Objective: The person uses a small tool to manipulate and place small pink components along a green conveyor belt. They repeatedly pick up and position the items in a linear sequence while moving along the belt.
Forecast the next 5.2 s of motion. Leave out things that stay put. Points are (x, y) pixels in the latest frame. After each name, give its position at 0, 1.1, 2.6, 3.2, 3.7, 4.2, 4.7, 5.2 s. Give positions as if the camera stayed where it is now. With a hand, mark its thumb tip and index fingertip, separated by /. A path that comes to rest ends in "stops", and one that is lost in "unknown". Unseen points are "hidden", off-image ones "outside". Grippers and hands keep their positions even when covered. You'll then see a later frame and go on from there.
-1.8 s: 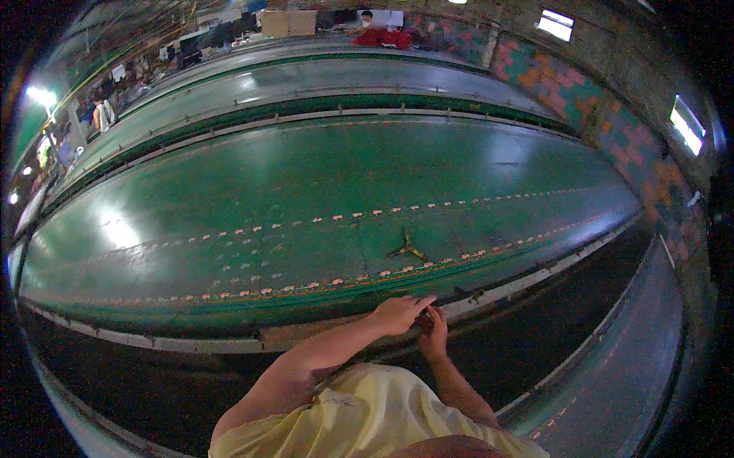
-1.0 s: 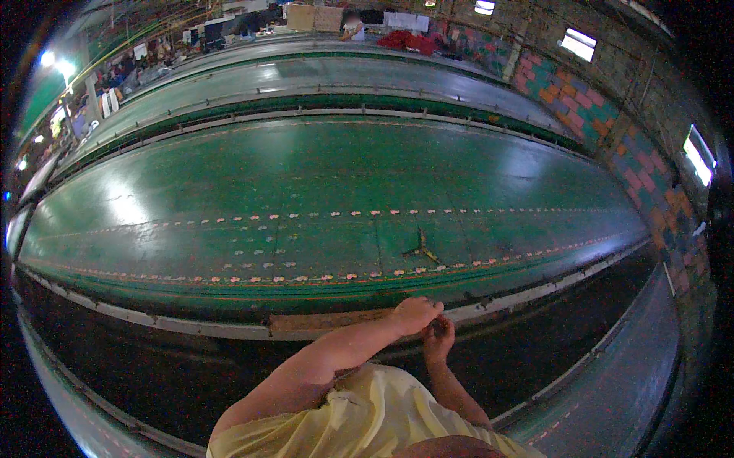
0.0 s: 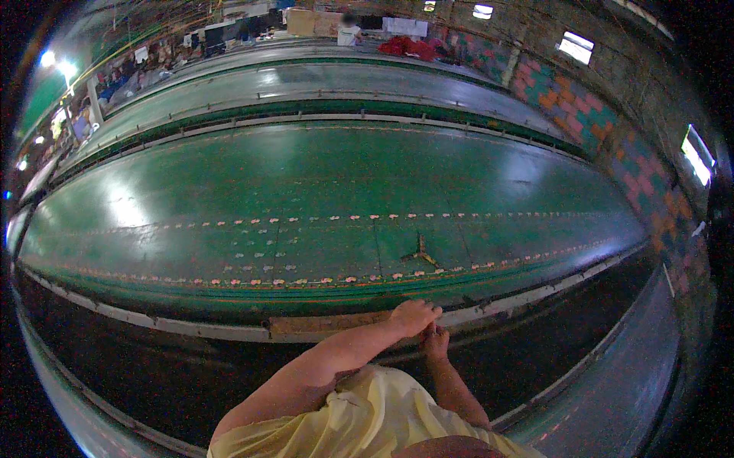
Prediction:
Y-shaped metal socket wrench: (421, 253) (421, 253) (415, 252) (458, 334) (445, 355) (430, 335) (432, 344) (437, 344)
flat wooden plank: (344, 324) (337, 324) (331, 338) (341, 332) (321, 330) (324, 324) (327, 331) (329, 332)
right hand: (429, 322)/(423, 331) (419, 324)/(422, 326) (415, 280)/(416, 264) (451, 337)/(454, 326) (436, 357)/(440, 350) (424, 350)/(429, 337) (424, 342)/(429, 336) (424, 342)/(427, 344)

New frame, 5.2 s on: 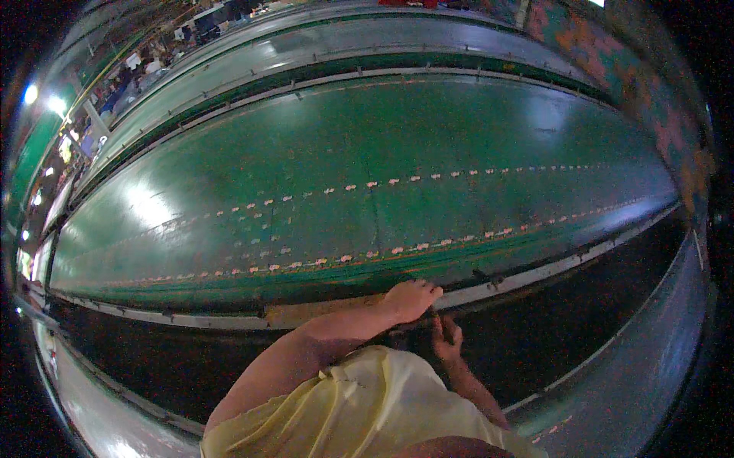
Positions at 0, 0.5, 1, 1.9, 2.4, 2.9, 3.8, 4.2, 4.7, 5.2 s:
Y-shaped metal socket wrench: (443, 327) (426, 325) (444, 326) (475, 301) (454, 279) (466, 289) (453, 289) (445, 288) (449, 286) (442, 290)
flat wooden plank: (338, 308) (334, 309) (337, 311) (340, 304) (302, 306) (340, 311) stops
left hand: (425, 302)/(431, 293) (415, 304)/(425, 293) (422, 306)/(430, 294) (440, 303)/(448, 284) (429, 304)/(438, 283) (102, 281)/(102, 279) (62, 333)/(70, 339) (68, 343)/(65, 344) (82, 332)/(77, 330) (308, 292)/(320, 266)
right hand: (435, 320)/(439, 321) (433, 318)/(424, 325) (436, 325)/(438, 317) (450, 309)/(453, 291) (449, 286)/(447, 266) (451, 287)/(446, 268) (444, 287)/(447, 275) (444, 270)/(440, 274) (443, 277)/(435, 269) (442, 297)/(438, 277)

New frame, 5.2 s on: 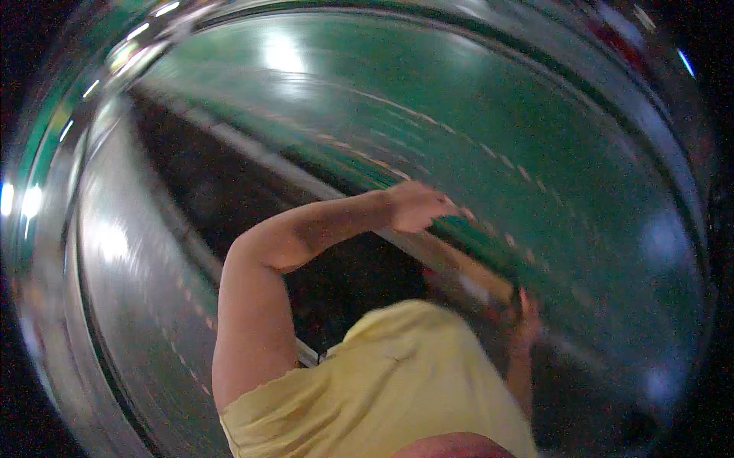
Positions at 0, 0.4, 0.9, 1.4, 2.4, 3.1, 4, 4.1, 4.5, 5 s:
Y-shaped metal socket wrench: (516, 303) (497, 352) (484, 325) (483, 332) (519, 348) (499, 325) (529, 362) (531, 354) (529, 349) (530, 347)
flat wooden plank: (456, 263) (456, 263) (436, 252) (438, 253) (442, 254) (438, 249) (464, 240) (487, 234) (550, 251) (550, 251)
left hand: (425, 220)/(453, 206) (487, 298)/(523, 288) (496, 296)/(508, 294) (495, 298)/(504, 295) (483, 298)/(489, 277) (482, 298)/(486, 279) (490, 265)/(505, 244) (510, 260)/(529, 241) (551, 318)/(568, 312) (541, 329)/(551, 324)
right hand: (511, 309)/(522, 290) (498, 344)/(508, 329) (483, 328)/(495, 315) (487, 319)/(481, 327) (518, 337)/(512, 340) (494, 313)/(494, 316) (530, 350)/(534, 347) (530, 348)/(533, 346) (531, 348)/(532, 340) (525, 352)/(535, 338)

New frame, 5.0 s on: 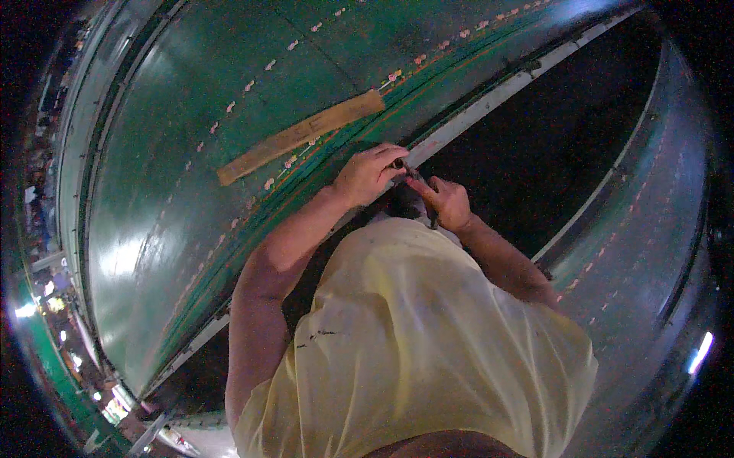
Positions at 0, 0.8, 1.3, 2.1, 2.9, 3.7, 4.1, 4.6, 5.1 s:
Y-shaped metal socket wrench: (422, 187) (469, 156) (509, 94) (497, 99) (485, 92) (486, 98) (492, 91) stops
flat wooden plank: (300, 134) (298, 135) (397, 122) (399, 151) (397, 147) (394, 148) (396, 144) (394, 157) (386, 154)
left hand: (402, 170)/(405, 152) (340, 148)/(320, 111) (423, 130)/(397, 114) (420, 159)/(397, 141) (413, 155)/(394, 136) (456, 117)/(442, 97) (463, 115)/(447, 87) (465, 122)/(449, 102) (460, 120)/(450, 101)
right hand: (427, 192)/(413, 178) (449, 145)/(454, 132) (497, 91)/(499, 80) (491, 98)/(490, 87) (478, 93)/(480, 84) (479, 100)/(477, 87) (483, 93)/(482, 80) stops

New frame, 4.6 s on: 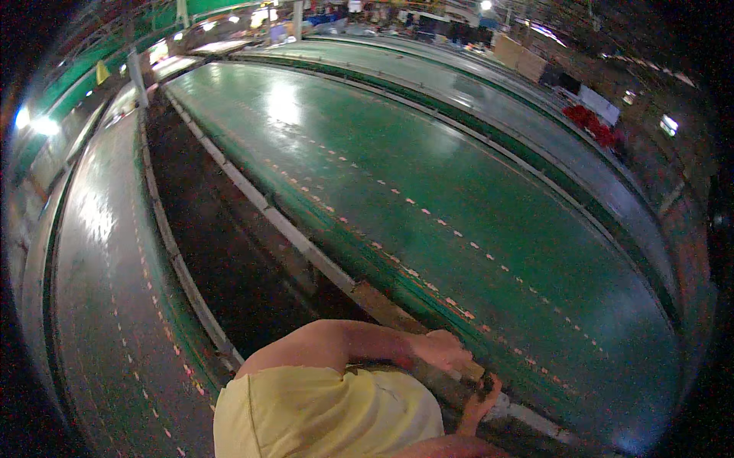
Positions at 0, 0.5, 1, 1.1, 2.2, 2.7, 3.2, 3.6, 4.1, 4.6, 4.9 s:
Y-shaped metal socket wrench: (485, 386) (484, 388) (483, 385) (484, 383) (476, 390) (485, 405) (461, 411) (454, 402) (452, 395) (449, 401) (450, 401)
left hand: (451, 374)/(461, 357) (450, 372)/(462, 360) (463, 375)/(476, 368) (462, 375)/(475, 369) (470, 378)/(479, 372) (468, 381)/(485, 380) (468, 376)/(479, 377) stops
right hand: (480, 382)/(489, 374) (478, 386)/(487, 376) (481, 382)/(492, 373) (483, 379)/(493, 373) (472, 388)/(490, 375) (479, 402)/(496, 394) (458, 410)/(470, 403) (451, 404)/(464, 397) (450, 397)/(464, 391) (449, 397)/(460, 393) (457, 397)/(450, 391)

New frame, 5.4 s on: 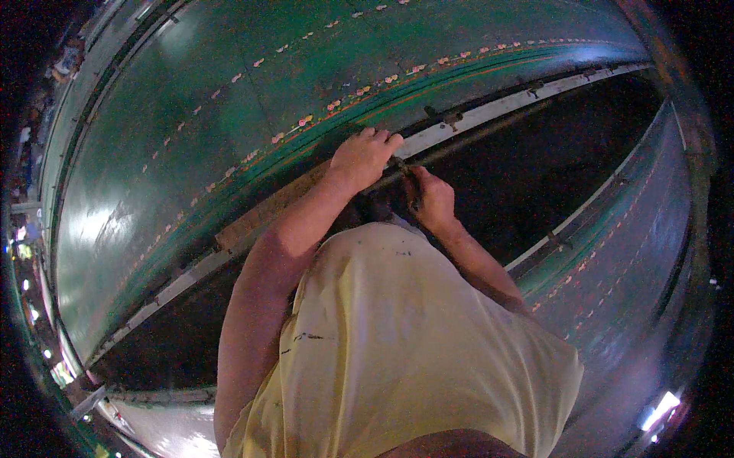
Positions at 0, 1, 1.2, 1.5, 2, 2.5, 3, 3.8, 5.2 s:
Y-shaped metal socket wrench: (409, 181) (415, 187) (410, 183) (407, 178) (413, 190) (402, 182) (448, 169) (417, 174) (479, 158)
flat wooden plank: (287, 198) (285, 198) (287, 197) (286, 197) (285, 200) (288, 199) (290, 195) (291, 197) (317, 132)
left hand: (380, 156)/(392, 141) (380, 157)/(390, 141) (378, 157)/(389, 140) (378, 155)/(388, 139) (381, 158)/(387, 144) (377, 159)/(385, 146) (370, 169)/(359, 149) (377, 173)/(364, 153) (372, 123)/(367, 93)
right hand: (409, 184)/(412, 172) (410, 182)/(402, 182) (405, 188)/(406, 170) (407, 178)/(411, 165) (402, 177)/(405, 179) (405, 176)/(400, 183) (432, 166)/(431, 170) (406, 176)/(407, 166) (469, 160)/(472, 140)

